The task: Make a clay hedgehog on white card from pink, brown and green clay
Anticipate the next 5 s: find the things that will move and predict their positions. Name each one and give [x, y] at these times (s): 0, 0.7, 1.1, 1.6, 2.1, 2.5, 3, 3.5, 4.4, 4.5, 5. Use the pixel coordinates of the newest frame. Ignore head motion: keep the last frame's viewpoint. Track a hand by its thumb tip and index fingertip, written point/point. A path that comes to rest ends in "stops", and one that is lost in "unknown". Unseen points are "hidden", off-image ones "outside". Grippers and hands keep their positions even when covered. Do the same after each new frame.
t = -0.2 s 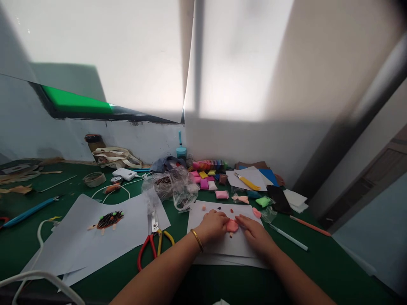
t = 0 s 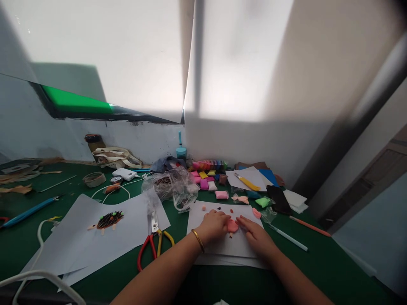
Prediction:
pink clay hedgehog body: [231, 226] [233, 228] [229, 226] [230, 225] [230, 225] [228, 223] [227, 226] [225, 223] stops
left hand: [229, 226]/[232, 219] [234, 228]/[233, 225] [227, 216]/[230, 212] [224, 233]/[230, 232] [228, 236]/[234, 231] [237, 241]/[240, 230] [219, 231]/[224, 220] [236, 249]/[238, 231] [239, 250]/[241, 233] stops
right hand: [248, 233]/[236, 219] [250, 237]/[238, 223] [235, 234]/[233, 217] [235, 230]/[233, 216] [242, 231]/[237, 218] [245, 235]/[238, 222] [236, 230]/[233, 217] [247, 239]/[238, 224] stops

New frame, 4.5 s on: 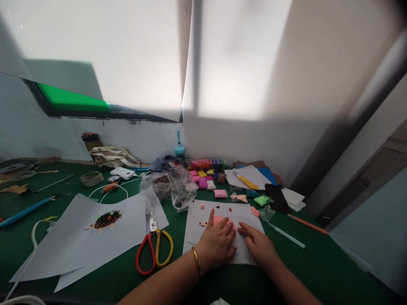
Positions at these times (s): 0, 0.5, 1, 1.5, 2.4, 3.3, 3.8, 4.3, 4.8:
small brown clay ball: [230, 209] [230, 209] [230, 209] [230, 209] [230, 209] [223, 206] stops
left hand: [239, 249]/[240, 231] [239, 249]/[241, 230] [216, 233]/[216, 211] [227, 244]/[224, 210] [228, 247]/[222, 209] [224, 247]/[218, 207] [224, 247]/[219, 211] [224, 245]/[219, 210] [215, 243]/[213, 205]
right hand: [248, 237]/[239, 223] [249, 238]/[240, 222] [247, 236]/[237, 217] [246, 228]/[237, 211] [240, 220]/[230, 208] [233, 218]/[222, 205] [238, 230]/[232, 215] [229, 245]/[224, 220] [223, 245]/[217, 218]

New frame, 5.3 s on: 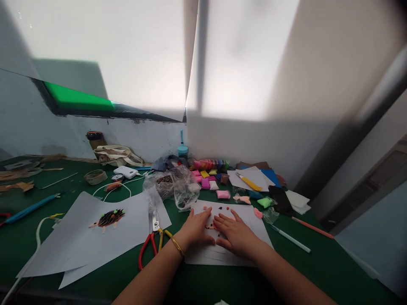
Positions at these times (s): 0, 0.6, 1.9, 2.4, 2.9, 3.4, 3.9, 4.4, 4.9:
left hand: [214, 245]/[212, 209] [219, 245]/[215, 211] [220, 246]/[218, 215] [220, 246]/[217, 215] [220, 246]/[217, 215] [220, 245]/[217, 214] [219, 246]/[217, 214] [221, 246]/[218, 211] [229, 244]/[229, 209]
right hand: [215, 244]/[209, 222] [250, 222]/[242, 220] [242, 229]/[240, 212] [243, 226]/[246, 226] [246, 234]/[239, 229] [246, 232]/[239, 227] [244, 230]/[237, 221] [239, 224]/[233, 207] [240, 222]/[233, 205]

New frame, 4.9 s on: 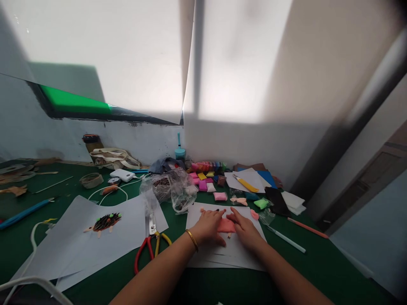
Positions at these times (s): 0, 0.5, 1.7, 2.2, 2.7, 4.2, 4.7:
pink clay hedgehog body: [226, 226] [219, 226] [216, 230] stops
handful of sunflower seeds: hidden hidden hidden hidden [160, 181] [195, 220] [199, 224]
left hand: [227, 247]/[226, 212] [216, 249]/[213, 214] unknown
right hand: [237, 225]/[230, 208] [226, 238]/[223, 218] [241, 218]/[238, 210] [238, 226]/[235, 216] [241, 228]/[235, 220] [219, 198]/[214, 195] [230, 218]/[225, 212]

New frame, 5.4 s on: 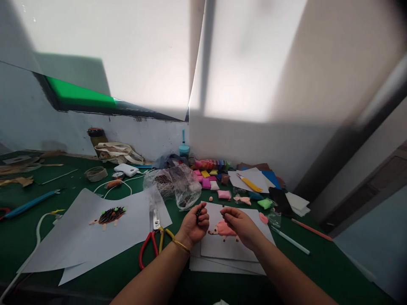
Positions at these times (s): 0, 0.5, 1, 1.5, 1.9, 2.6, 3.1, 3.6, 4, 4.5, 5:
handful of sunflower seeds: [198, 216] [199, 218] [198, 218] [198, 219] [198, 219] [199, 219] [199, 219] [199, 219] [199, 218] [204, 222] [208, 225]
single sunflower seed: [224, 213] [237, 210] [226, 220] [219, 224] stops
left hand: [204, 205]/[204, 205] [202, 208]/[203, 208] [201, 208]/[201, 207] [201, 208]/[202, 208] [201, 208]/[202, 208] [202, 208]/[202, 208] [202, 208]/[203, 208] [202, 208]/[203, 208] [202, 208]/[203, 208] [209, 212]/[210, 217] [214, 216]/[214, 221]
right hand: [224, 214]/[221, 212] [239, 215]/[235, 207] [226, 219]/[225, 217] [222, 222]/[218, 222] [222, 223]/[218, 223] [222, 221]/[218, 223] [220, 222]/[218, 224] [225, 222]/[219, 218] [221, 223]/[217, 223] [215, 214]/[209, 214] [220, 216]/[218, 219]

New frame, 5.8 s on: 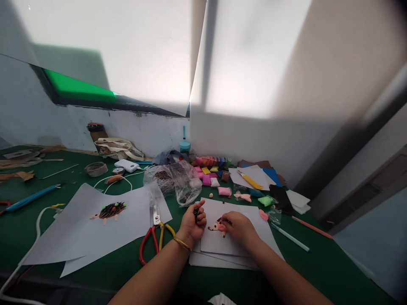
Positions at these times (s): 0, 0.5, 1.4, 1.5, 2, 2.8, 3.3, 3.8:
handful of sunflower seeds: [196, 214] [197, 214] [197, 214] [197, 215] [197, 215] [206, 216] [197, 213] [197, 213]
left hand: [200, 204]/[203, 201] [200, 204]/[203, 202] [200, 204]/[203, 202] [200, 204]/[203, 202] [200, 204]/[203, 202] [208, 204]/[214, 207] [199, 203]/[203, 202] [199, 203]/[203, 203]
right hand: [225, 222]/[222, 224] [225, 220]/[222, 223] [227, 221]/[224, 222] [227, 222]/[223, 222] [223, 222]/[219, 225] [221, 207]/[219, 209] [226, 210]/[225, 209] [226, 214]/[223, 213]

